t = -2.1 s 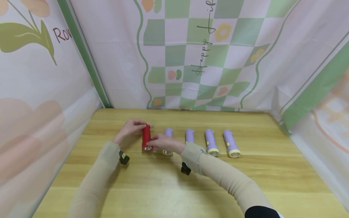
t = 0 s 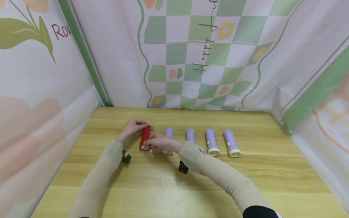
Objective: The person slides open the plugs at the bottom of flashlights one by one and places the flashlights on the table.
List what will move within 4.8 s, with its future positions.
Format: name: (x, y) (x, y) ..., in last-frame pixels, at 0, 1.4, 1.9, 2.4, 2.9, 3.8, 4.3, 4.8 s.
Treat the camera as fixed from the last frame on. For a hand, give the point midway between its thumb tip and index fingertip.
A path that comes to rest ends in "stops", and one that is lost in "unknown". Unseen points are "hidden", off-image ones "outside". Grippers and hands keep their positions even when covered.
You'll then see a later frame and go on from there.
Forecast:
purple flashlight with yellow rim: (168, 134) (168, 134) (168, 134) (168, 134) (167, 141) stops
right hand: (152, 145) (174, 133) (177, 137) (177, 144) stops

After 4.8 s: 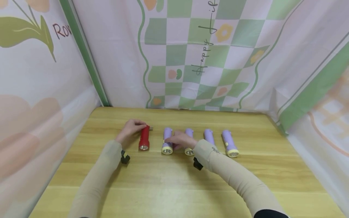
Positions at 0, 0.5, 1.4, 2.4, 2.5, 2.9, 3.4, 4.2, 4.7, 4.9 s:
purple flashlight with yellow rim: (167, 140) (167, 141) (168, 137) (171, 134) (171, 133) (172, 132) (172, 131) (173, 130) stops
left hand: (153, 125) (153, 125) (153, 125) (154, 116) (155, 115) (163, 114) (168, 114) (175, 114) stops
right hand: (174, 143) (175, 143) (175, 140) (178, 136) (179, 135) (180, 134) (181, 133) (181, 132) stops

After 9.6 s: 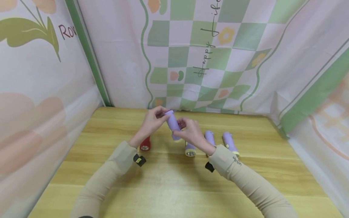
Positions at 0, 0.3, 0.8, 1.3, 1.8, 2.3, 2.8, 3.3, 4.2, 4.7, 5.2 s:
purple flashlight with yellow rim: (173, 125) (173, 125) (173, 124) (173, 127) (171, 128) (171, 130) (171, 132) (170, 134) (168, 137) stops
left hand: (177, 114) (177, 113) (177, 111) (177, 114) (177, 115) (177, 116) (177, 118) (177, 121) (176, 124) (175, 125) (175, 127)
right hand: (182, 127) (182, 127) (182, 126) (181, 129) (180, 130) (179, 132) (179, 133) (177, 135) (176, 138) stops

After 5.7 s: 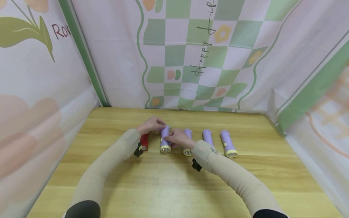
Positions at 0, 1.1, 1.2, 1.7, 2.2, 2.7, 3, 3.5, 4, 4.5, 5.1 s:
right hand: (173, 140) (177, 137) (178, 135) (188, 132) (197, 133) (199, 139) (198, 142) (197, 144) stops

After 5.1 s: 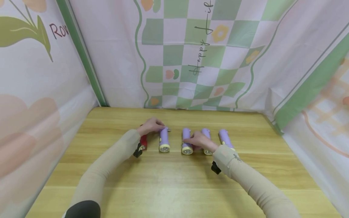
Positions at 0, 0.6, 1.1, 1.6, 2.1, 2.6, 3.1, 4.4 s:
purple flashlight with yellow rim: (187, 141) (187, 142) (188, 140) (189, 139) (189, 135) (189, 133) stops
left hand: (172, 128) (172, 128) (172, 128) (172, 126) (170, 117) (178, 116) (181, 116) (187, 117)
right hand: (194, 144) (194, 143) (195, 141) (196, 139) (196, 135) (196, 133) stops

